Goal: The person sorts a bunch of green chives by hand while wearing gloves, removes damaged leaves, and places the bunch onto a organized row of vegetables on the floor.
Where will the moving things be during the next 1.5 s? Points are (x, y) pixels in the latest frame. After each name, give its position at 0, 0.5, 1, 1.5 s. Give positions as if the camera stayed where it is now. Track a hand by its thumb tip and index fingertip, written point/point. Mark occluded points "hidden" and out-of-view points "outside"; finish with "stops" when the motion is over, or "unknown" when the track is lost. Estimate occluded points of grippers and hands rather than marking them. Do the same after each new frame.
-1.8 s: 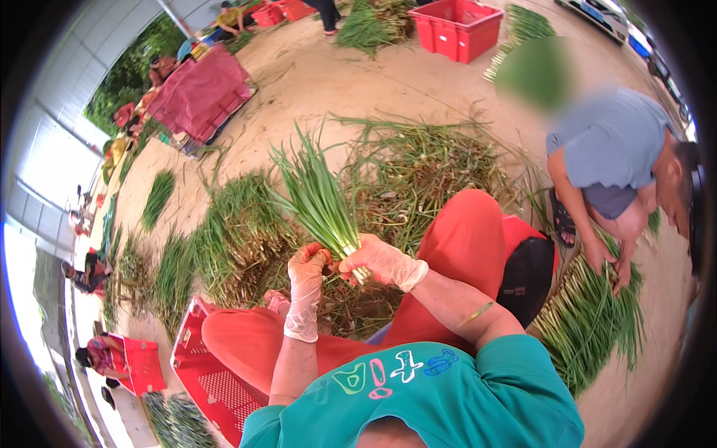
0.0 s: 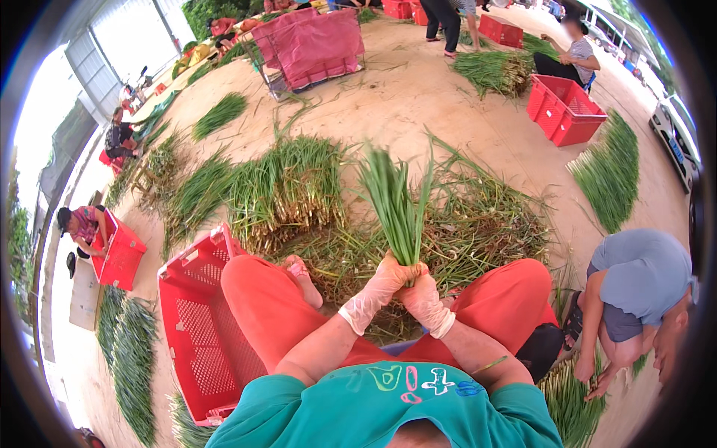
bunch of green chives: (398, 218) (405, 221) (443, 200) (420, 211)
left hand: (420, 265)/(416, 252) (401, 281)/(399, 263) (414, 305)/(400, 253) (386, 214)/(396, 193)
right hand: (405, 267)/(400, 256) (401, 257)/(396, 245) (418, 245)/(415, 227) (404, 263)/(400, 234)

